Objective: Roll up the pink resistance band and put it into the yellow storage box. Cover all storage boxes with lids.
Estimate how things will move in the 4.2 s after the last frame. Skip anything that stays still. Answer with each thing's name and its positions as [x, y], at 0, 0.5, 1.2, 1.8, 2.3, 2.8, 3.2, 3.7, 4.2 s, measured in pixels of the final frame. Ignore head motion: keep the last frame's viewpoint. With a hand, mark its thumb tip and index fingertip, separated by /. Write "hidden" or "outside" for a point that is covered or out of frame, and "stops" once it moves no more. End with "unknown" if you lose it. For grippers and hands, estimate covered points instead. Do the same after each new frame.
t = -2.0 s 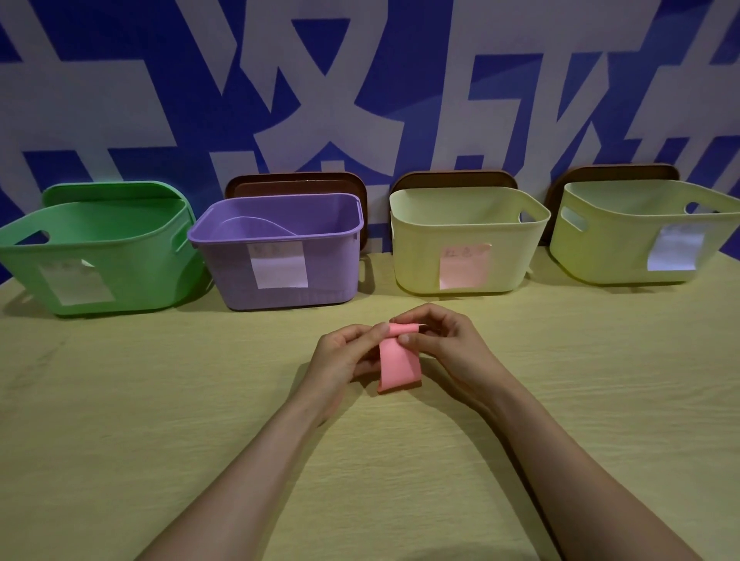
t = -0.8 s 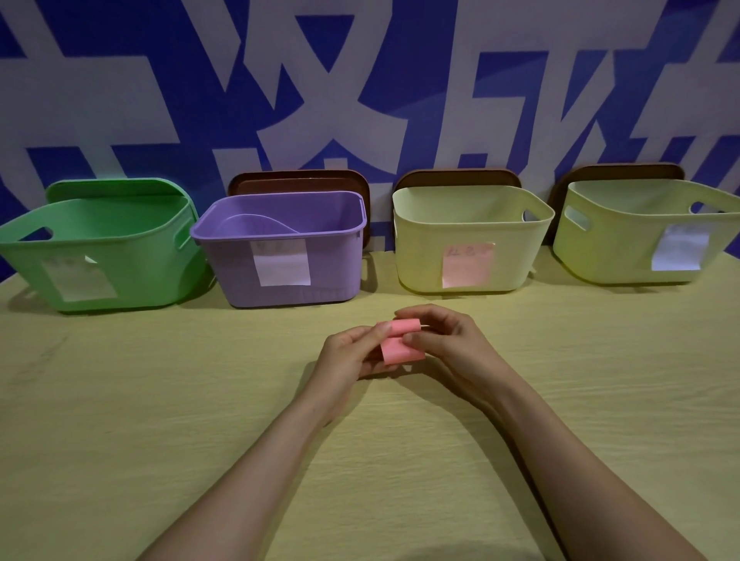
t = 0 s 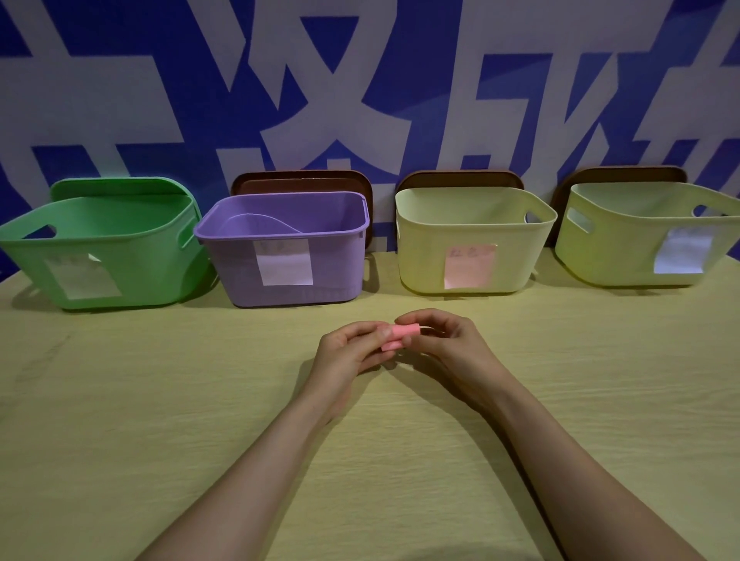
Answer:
pink resistance band: [401, 335] [395, 326] [400, 301] [469, 151] [452, 235] [439, 248] [437, 251] [440, 244] [440, 244]
left hand: [391, 330]/[394, 325] [394, 341]/[385, 329] [399, 318]/[383, 305] [456, 165]/[464, 161] [423, 219]/[434, 220] [425, 229]/[441, 225] [422, 234]/[440, 229] [420, 207]/[431, 198] [264, 102]/[280, 125]
right hand: [403, 340]/[396, 323] [397, 337]/[395, 318] [398, 314]/[400, 298] [468, 154]/[464, 157] [447, 239]/[452, 241] [435, 250]/[438, 254] [434, 250]/[439, 254] [437, 232]/[440, 238] [323, 74]/[325, 90]

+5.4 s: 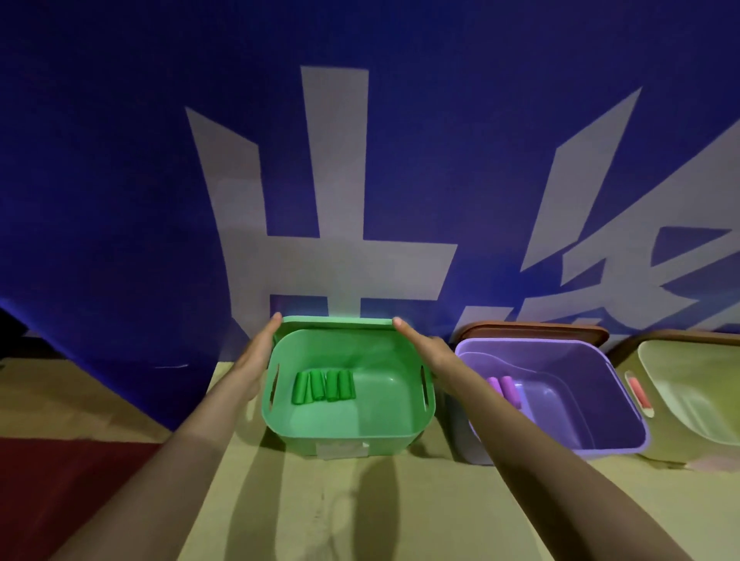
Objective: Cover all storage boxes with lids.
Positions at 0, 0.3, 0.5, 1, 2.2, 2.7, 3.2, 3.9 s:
green lid: [339, 324] [340, 323] [343, 317] [345, 346] [351, 387] [351, 391] [320, 384] [320, 384]
left hand: [281, 315]/[301, 338] [283, 315]/[299, 335] [277, 300]/[300, 322] [272, 326]/[283, 337] [280, 404]/[285, 356] [346, 391]/[326, 352] [360, 373]/[358, 344] [475, 336]/[486, 349]
right hand: [388, 310]/[411, 336] [400, 314]/[408, 344] [407, 301]/[412, 333] [416, 349]/[431, 339] [394, 395]/[413, 359] [368, 390]/[389, 351] [389, 375]/[393, 350] [609, 318]/[579, 341]

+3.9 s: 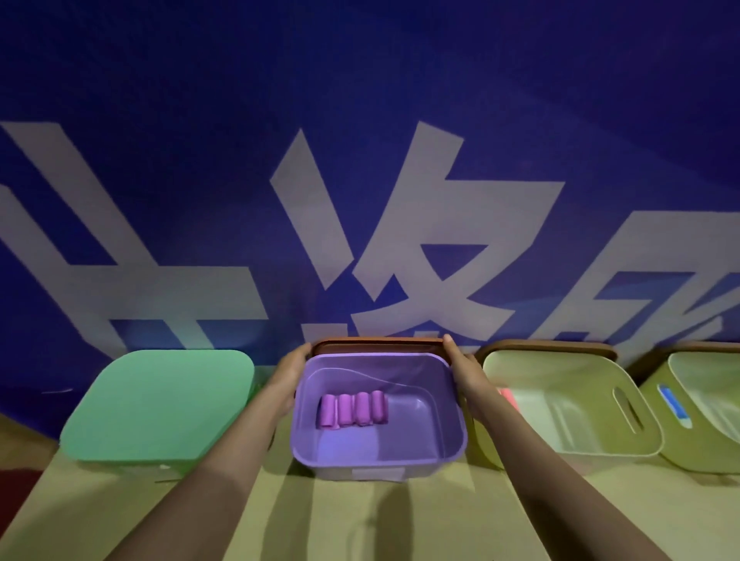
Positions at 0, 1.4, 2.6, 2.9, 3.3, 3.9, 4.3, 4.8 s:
reddish-brown ribbed lid: [379, 346] [382, 355] [378, 408] [380, 408] [378, 408] [379, 407] [375, 410] [362, 403]
left hand: [321, 351]/[332, 363] [279, 331]/[301, 345] [314, 449]/[298, 398] [337, 423]/[334, 393] [378, 418]/[365, 374] [379, 416]/[367, 373] [376, 418]/[363, 374] [365, 410]/[350, 371]
right hand: [442, 329]/[439, 352] [482, 333]/[454, 346] [450, 443]/[459, 400] [449, 440]/[460, 400] [433, 387]/[450, 367] [436, 346]/[432, 360] [432, 359]/[435, 371] [435, 386]/[422, 402]

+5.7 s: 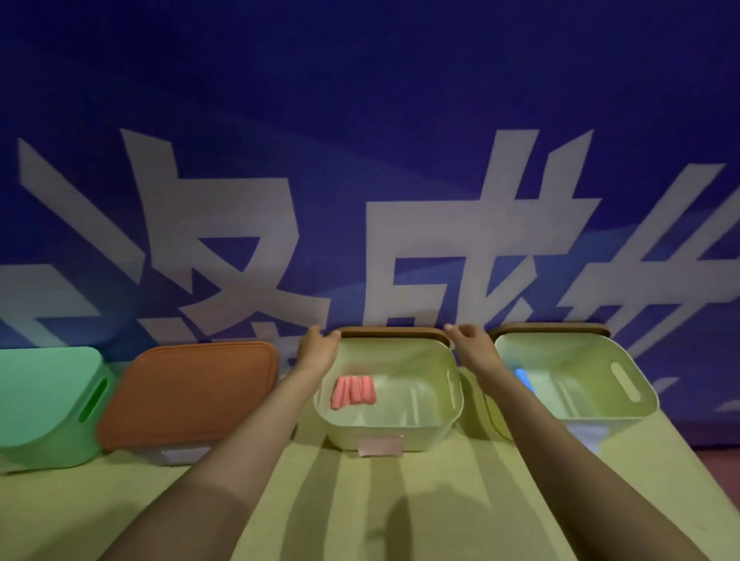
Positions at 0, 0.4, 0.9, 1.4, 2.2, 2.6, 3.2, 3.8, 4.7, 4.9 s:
smooth brown lid: [391, 333] [384, 332] [382, 326] [386, 329] [388, 381] stops
left hand: [336, 333]/[325, 334] [331, 324]/[336, 345] [333, 315]/[341, 341] [319, 313]/[322, 325] [328, 415]/[308, 377] [333, 417]/[322, 373] [379, 380]/[363, 365] [378, 377]/[373, 346] [512, 332]/[496, 338] [498, 320]/[497, 333]
right hand: [443, 324]/[443, 341] [432, 324]/[435, 332] [432, 308]/[437, 317] [448, 319]/[444, 325] [442, 397]/[456, 363] [447, 401]/[453, 372] [442, 339]/[439, 353] [440, 349]/[441, 364] [647, 335]/[629, 345] [620, 315]/[604, 333]

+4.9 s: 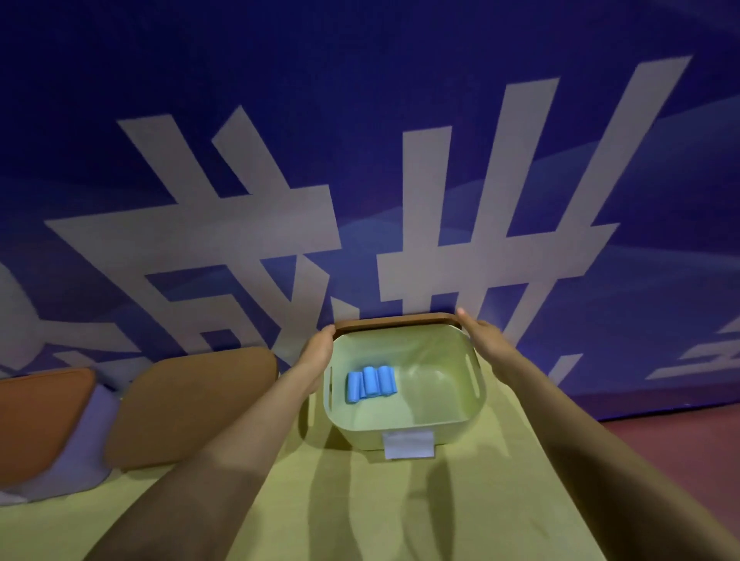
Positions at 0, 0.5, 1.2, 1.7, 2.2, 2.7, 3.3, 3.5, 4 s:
smooth brown lid: [395, 320] [394, 321] [397, 325] [401, 374] stops
left hand: [331, 322]/[341, 334] [341, 319]/[357, 340] [332, 316]/[337, 327] [363, 407]/[332, 371] [359, 428]/[329, 377] [399, 425]/[364, 349] [397, 426]/[370, 345] stops
right hand: [453, 305]/[455, 324] [446, 299]/[437, 320] [470, 310]/[457, 319] [459, 368]/[468, 343] [462, 388]/[471, 350] [462, 363]/[467, 350] [462, 338]/[462, 356] [464, 340]/[463, 353] [473, 356]/[472, 357]

